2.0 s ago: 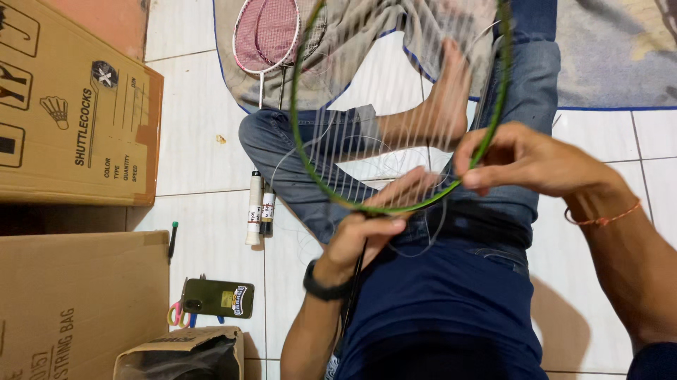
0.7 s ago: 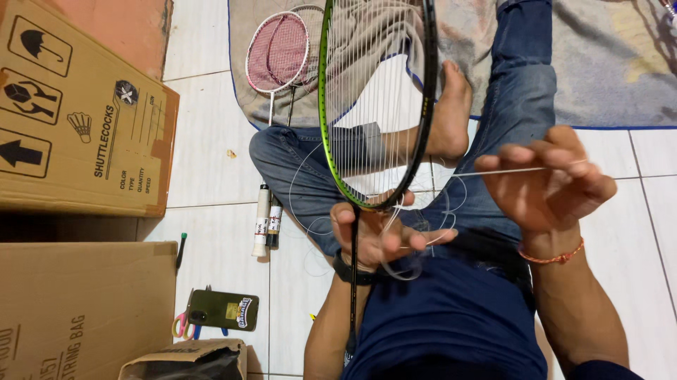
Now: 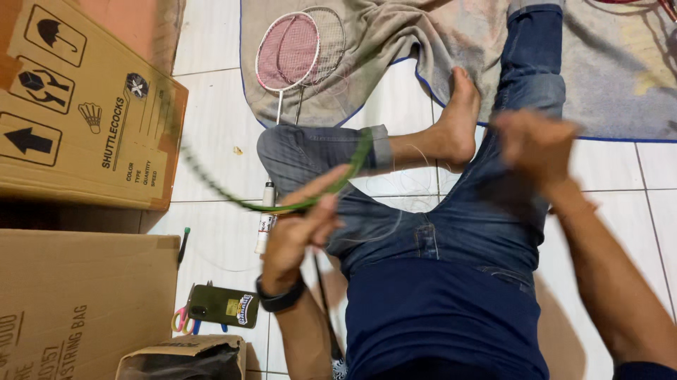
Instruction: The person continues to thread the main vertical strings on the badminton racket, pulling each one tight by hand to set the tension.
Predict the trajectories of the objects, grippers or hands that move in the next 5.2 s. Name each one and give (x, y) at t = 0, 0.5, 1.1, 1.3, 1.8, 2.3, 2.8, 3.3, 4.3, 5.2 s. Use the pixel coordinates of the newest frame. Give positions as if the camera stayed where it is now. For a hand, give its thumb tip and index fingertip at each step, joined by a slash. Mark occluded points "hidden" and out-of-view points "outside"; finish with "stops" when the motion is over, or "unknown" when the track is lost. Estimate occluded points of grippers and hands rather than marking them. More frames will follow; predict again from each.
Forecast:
green and black badminton racket: (270, 111) (253, 105) (243, 108) (390, 104) (243, 101) (179, 113) (161, 120) (242, 106) (204, 105) (237, 104)
loose white racket string: (407, 169) (418, 144) (428, 168) (419, 176) (454, 170) (436, 168) (434, 165) (446, 154) (434, 179) (454, 150)
left hand: (332, 201)/(343, 167) (332, 203)/(351, 192) (320, 200)/(336, 189) (397, 214)/(414, 214) (333, 204)/(349, 193) (288, 211)/(306, 195) (282, 211)/(297, 197) (326, 201)/(343, 192) (307, 205)/(319, 197) (322, 202)/(337, 190)
right hand: (516, 133)/(510, 139) (509, 126)/(511, 149) (545, 130)/(548, 147) (492, 156)/(489, 153) (552, 138)/(556, 142) (535, 147)/(542, 141) (544, 139)/(548, 142) (524, 152)/(528, 160) (546, 143)/(536, 146) (535, 144)/(555, 175)

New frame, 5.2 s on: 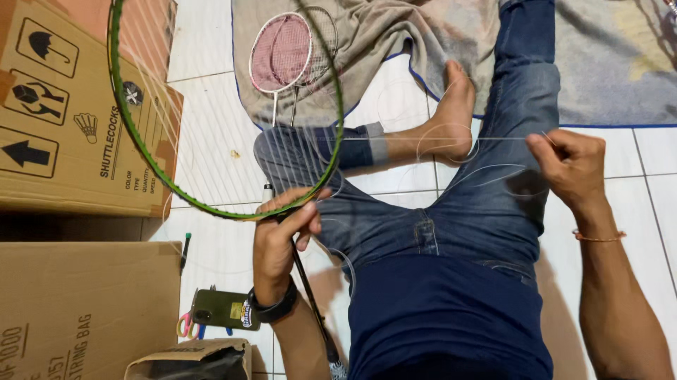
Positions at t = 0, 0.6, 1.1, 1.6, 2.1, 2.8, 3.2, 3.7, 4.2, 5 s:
green and black badminton racket: (231, 111) (339, 102) (353, 105) (284, 103) (312, 106) (318, 107) (290, 108) (319, 106) (309, 103) (265, 101)
loose white racket string: (450, 148) (464, 168) (465, 147) (448, 160) (438, 155) (427, 176) (436, 176) (430, 156) (435, 160) (438, 141)
left hand: (319, 204)/(333, 192) (371, 204)/(387, 197) (388, 202)/(405, 198) (346, 203)/(359, 197) (369, 195)/(385, 199) (374, 197)/(386, 195) (351, 192)/(365, 197) (371, 194)/(386, 199) (357, 186)/(360, 198) (328, 182)/(340, 191)
right hand: (529, 139)/(551, 169) (496, 160)/(530, 185) (482, 140)/(469, 130) (509, 140)/(504, 155) (506, 112)/(493, 105) (443, 170)/(429, 165) (464, 194)/(464, 209) (464, 163)/(450, 150) (495, 160)/(488, 170) (506, 120)/(513, 114)

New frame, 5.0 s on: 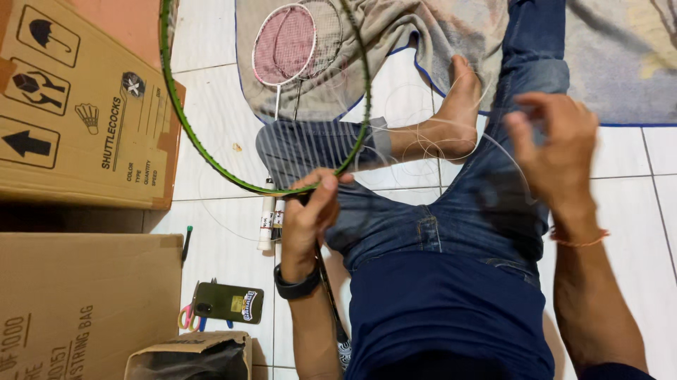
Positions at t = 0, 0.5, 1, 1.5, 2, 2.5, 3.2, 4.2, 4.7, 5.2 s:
green and black badminton racket: (269, 95) (323, 101) (180, 121) (292, 104) (305, 98) (292, 94) (310, 94) (324, 113) (311, 97) (230, 117)
loose white racket string: (444, 137) (441, 167) (436, 131) (425, 151) (416, 162) (417, 152) (420, 144) (419, 139) (419, 150) (485, 149)
left hand: (333, 179)/(344, 188) (374, 188)/(393, 196) (273, 192)/(296, 188) (355, 192)/(374, 198) (366, 186)/(378, 182) (353, 184)/(364, 173) (361, 181)/(372, 167) (363, 180)/(371, 168) (361, 178)/(360, 188) (300, 182)/(309, 192)
right hand: (514, 117)/(521, 110) (418, 165)/(404, 133) (556, 107)/(549, 114) (438, 150)/(429, 131) (404, 176)/(424, 205) (409, 159)/(401, 156) (465, 148)/(459, 140) (458, 132)/(445, 124) (490, 138)/(490, 134) outside

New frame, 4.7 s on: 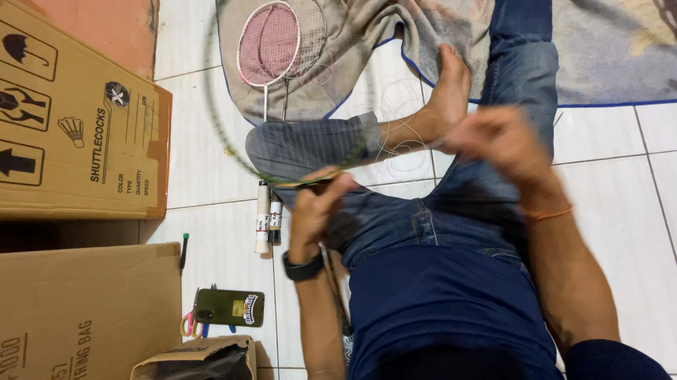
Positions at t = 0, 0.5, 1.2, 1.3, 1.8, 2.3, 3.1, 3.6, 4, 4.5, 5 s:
green and black badminton racket: (292, 95) (209, 121) (228, 104) (250, 102) (316, 95) (344, 96) (215, 113) (303, 101) (286, 100) (211, 115) (256, 109)
loose white racket string: (407, 142) (476, 136) (432, 140) (407, 139) (426, 164) (430, 159) (452, 161) (440, 170) (427, 164) (457, 163) (436, 167)
left hand: (349, 175)/(349, 186) (288, 183)/(298, 193) (317, 183)/(332, 174) (337, 184)/(346, 164) (360, 182)/(369, 181) (401, 195)/(398, 202) (310, 185)/(313, 192) (365, 185)/(362, 194) (366, 178)/(369, 178) (297, 180)/(303, 190) (335, 177)/(339, 182)
right hand: (479, 126)/(479, 122) outside (491, 98)/(486, 90) (437, 133)/(423, 112) (388, 207)/(390, 232) (422, 175)/(425, 194) (572, 126)/(556, 152) (513, 159)/(515, 183) (418, 191)/(419, 206) (594, 133)/(591, 152) (571, 143)/(567, 168)

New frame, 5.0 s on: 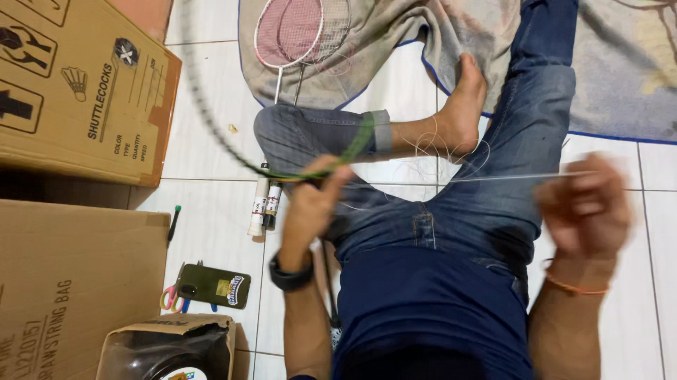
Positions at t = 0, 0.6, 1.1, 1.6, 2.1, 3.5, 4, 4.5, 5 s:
green and black badminton racket: (280, 90) (274, 72) (385, 81) (390, 86) (268, 72) (381, 82) (275, 72) (336, 68) (366, 77)
loose white racket string: (450, 174) (465, 172) (450, 194) (496, 179) (456, 179) (442, 198) (477, 188) (456, 186) (435, 207)
left hand: (349, 169)/(351, 176) (342, 167)/(342, 174) (401, 185)/(398, 176) (417, 201)/(412, 205) (351, 169)/(350, 173) (411, 185)/(406, 192) (340, 164)/(340, 175) (384, 172)/(383, 182) (406, 183)/(404, 191)
right hand: (586, 169)/(579, 193) (622, 161)/(601, 177) (516, 181)/(518, 199) (440, 190)/(441, 205) (478, 176)/(476, 188) (437, 200)/(436, 206) (650, 162)/(636, 167) (540, 178)/(534, 171) (436, 199)/(428, 192)

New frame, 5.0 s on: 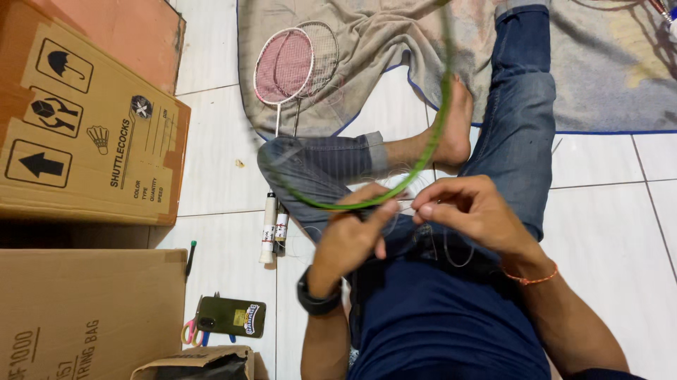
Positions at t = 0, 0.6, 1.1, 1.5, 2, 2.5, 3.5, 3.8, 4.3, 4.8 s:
green and black badminton racket: (344, 106) (261, 106) (312, 103) (275, 107) (264, 110) (390, 101) (441, 99) (405, 101) (412, 106) (364, 120)
loose white racket string: (423, 216) (419, 195) (413, 203) (409, 199) (422, 188) (414, 226) (440, 228) (446, 205) (396, 245) (417, 224)
left hand: (393, 197)/(393, 204) (340, 188)/(349, 205) (372, 189)/(372, 201) (340, 186)/(343, 197) (331, 187)/(337, 196) (415, 191)/(421, 198) (419, 205)/(428, 203) (416, 201)/(423, 194) (413, 204)/(426, 194) (392, 223)/(400, 209)
right hand: (423, 208)/(415, 203) (503, 185)/(498, 180) (501, 192)/(484, 192) (556, 178)/(540, 168) (671, 152)/(670, 138) (457, 140)/(438, 160) (496, 155)/(470, 184) (483, 166)/(465, 180) (398, 237)/(412, 253) (461, 199)/(456, 192)

